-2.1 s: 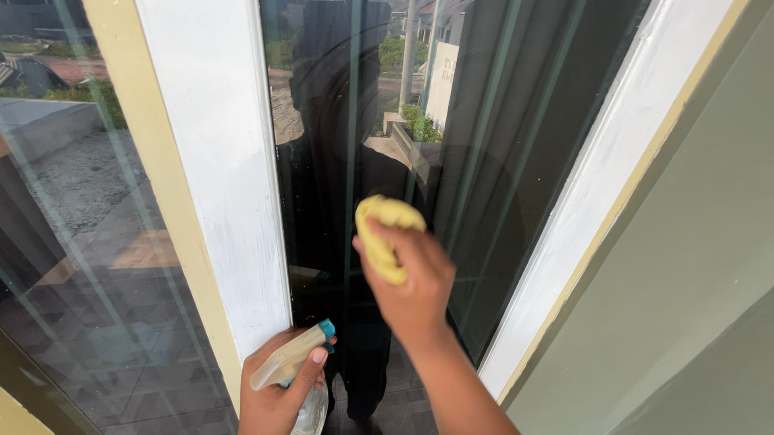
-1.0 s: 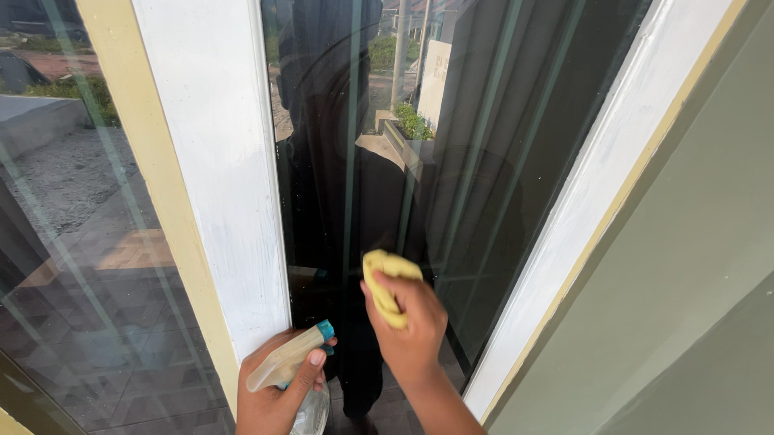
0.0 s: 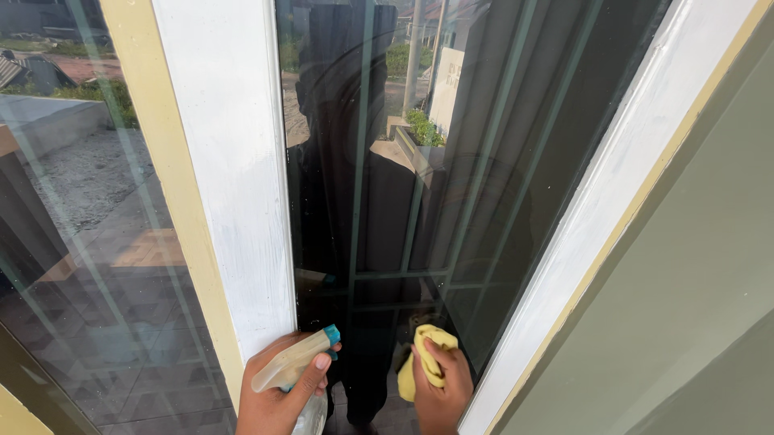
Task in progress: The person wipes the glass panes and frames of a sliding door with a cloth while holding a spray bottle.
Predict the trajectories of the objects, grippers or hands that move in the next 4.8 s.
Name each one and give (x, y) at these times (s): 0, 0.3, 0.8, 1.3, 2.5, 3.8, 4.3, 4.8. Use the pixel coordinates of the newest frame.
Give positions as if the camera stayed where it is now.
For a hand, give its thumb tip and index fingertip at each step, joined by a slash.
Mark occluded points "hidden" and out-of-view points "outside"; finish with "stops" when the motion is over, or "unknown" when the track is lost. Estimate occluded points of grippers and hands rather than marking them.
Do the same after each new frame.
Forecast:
yellow cloth: (426, 356) (441, 358) (440, 357) (442, 358) (439, 358) (490, 320) (355, 328) (491, 314)
clear spray bottle with teal nozzle: (302, 375) (306, 373) (357, 381) (387, 383) (391, 343) (283, 380) stops
left hand: (329, 350)/(332, 341) (332, 346)/(330, 337) (387, 355)/(382, 358) (413, 356)/(404, 349) (426, 309)/(414, 307) (301, 337)/(299, 335) stops
right hand: (413, 349)/(427, 336) (429, 354)/(444, 342) (427, 353)/(442, 341) (427, 353)/(441, 342) (426, 352)/(440, 344) (493, 301)/(513, 299) (330, 339)/(341, 322) (486, 298)/(505, 297)

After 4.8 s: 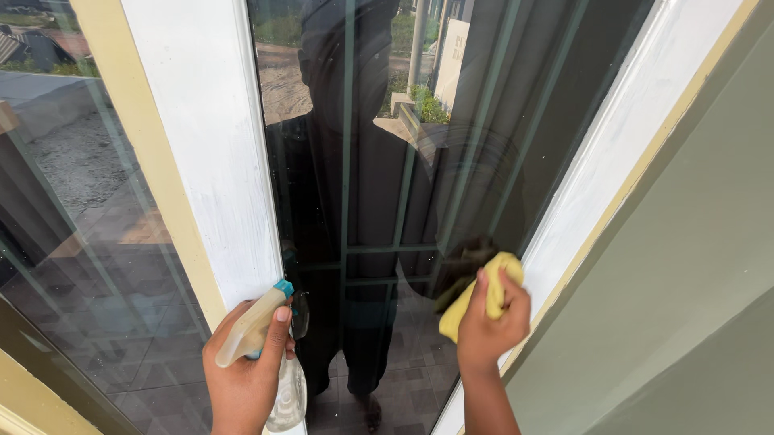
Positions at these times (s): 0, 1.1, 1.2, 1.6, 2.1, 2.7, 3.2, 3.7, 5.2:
yellow cloth: (484, 290) (461, 307) (467, 284) (357, 303) (463, 300) (336, 257) (473, 281) (347, 195) (384, 229)
right hand: (480, 274)/(499, 273) (456, 291)/(474, 292) (463, 264)/(481, 264) (338, 310)/(346, 297) (462, 282)/(482, 280) (315, 272)/(318, 246) (472, 263)/(489, 259) (325, 220)/(329, 194) (360, 241)/(372, 225)

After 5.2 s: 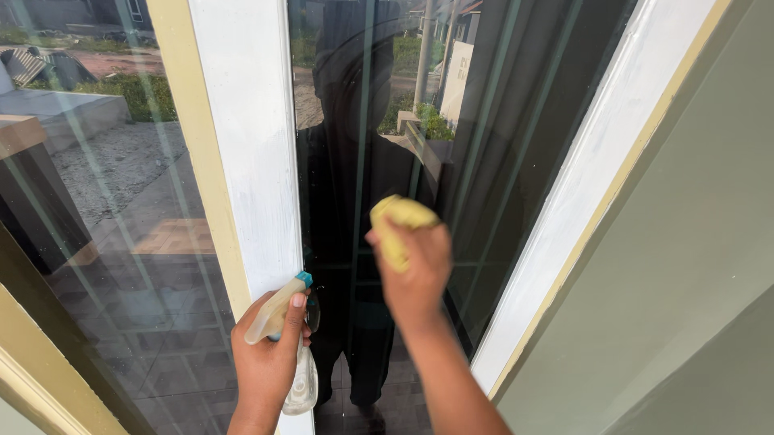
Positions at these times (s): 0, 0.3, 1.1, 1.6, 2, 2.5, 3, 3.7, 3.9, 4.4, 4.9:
yellow cloth: (395, 226) (405, 324) (388, 276) (454, 327) (430, 259) (421, 354) (473, 260) (438, 342) (476, 304) (374, 301) (461, 321)
right hand: (374, 237)/(385, 221) (387, 324)/(396, 312) (364, 281)/(373, 264) (456, 314)/(472, 306) (413, 256)/(426, 239) (411, 355)/(421, 339) (460, 248)/(478, 237) (428, 336)/(445, 327) (472, 290)/(496, 282) (359, 307)/(364, 292) (456, 310)/(471, 305)

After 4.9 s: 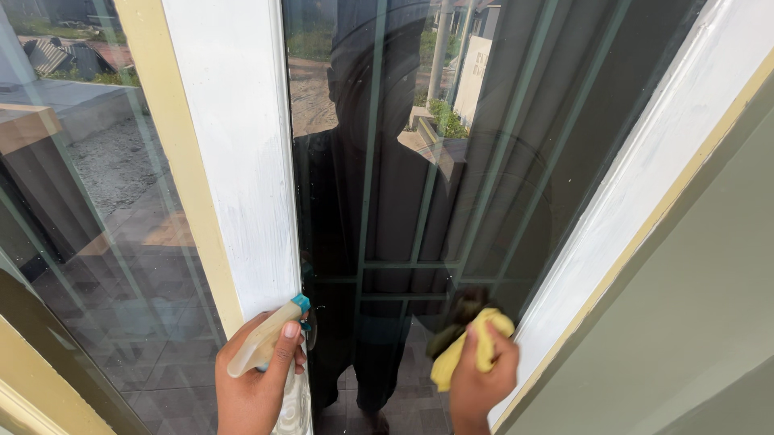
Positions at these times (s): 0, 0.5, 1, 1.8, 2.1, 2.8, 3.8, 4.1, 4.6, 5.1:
yellow cloth: (474, 346) (386, 306) (399, 368) (398, 313) (450, 348) (395, 327) (419, 261) (391, 344) (494, 286) (385, 323)
right hand: (469, 333)/(486, 328) (359, 312)/(368, 297) (381, 370)/(391, 360) (374, 313)/(384, 303) (445, 339)/(460, 332) (374, 320)/(389, 313) (390, 263)/(408, 249) (372, 341)/(383, 333) (493, 262)/(512, 261) (366, 316)/(378, 311)

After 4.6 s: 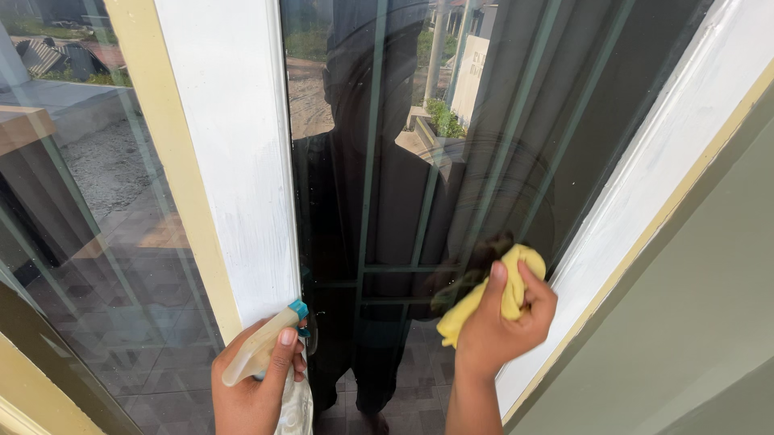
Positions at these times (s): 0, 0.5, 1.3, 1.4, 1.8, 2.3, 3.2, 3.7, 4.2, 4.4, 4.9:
yellow cloth: (496, 290) (385, 329) (419, 248) (372, 274) (396, 373) (483, 298) (477, 338) (334, 335) (431, 336) (488, 345) (390, 304)
right hand: (495, 266)/(514, 265) (367, 321)/(379, 316) (393, 257)/(407, 243) (350, 289)/(358, 270) (384, 372)/(390, 359) (482, 278)/(500, 283) (486, 319)/(518, 318) (309, 338)/(313, 326) (420, 330)/(432, 318) (489, 327)/(507, 324) (370, 308)/(379, 289)

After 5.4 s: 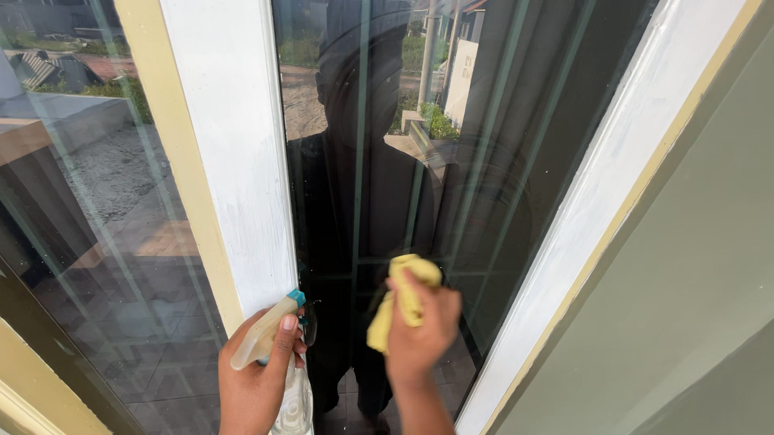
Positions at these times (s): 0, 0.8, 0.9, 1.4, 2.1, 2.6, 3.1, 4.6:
yellow cloth: (404, 296) (382, 237) (334, 245) (473, 249) (361, 201) (382, 284) (470, 324) (411, 214)
right hand: (394, 288)/(403, 272) (361, 242)/(371, 224) (316, 250)/(322, 233) (473, 226)/(492, 221) (341, 208)/(350, 188) (369, 277)/(380, 265) (484, 307)/(500, 304) (381, 224)/(405, 214)

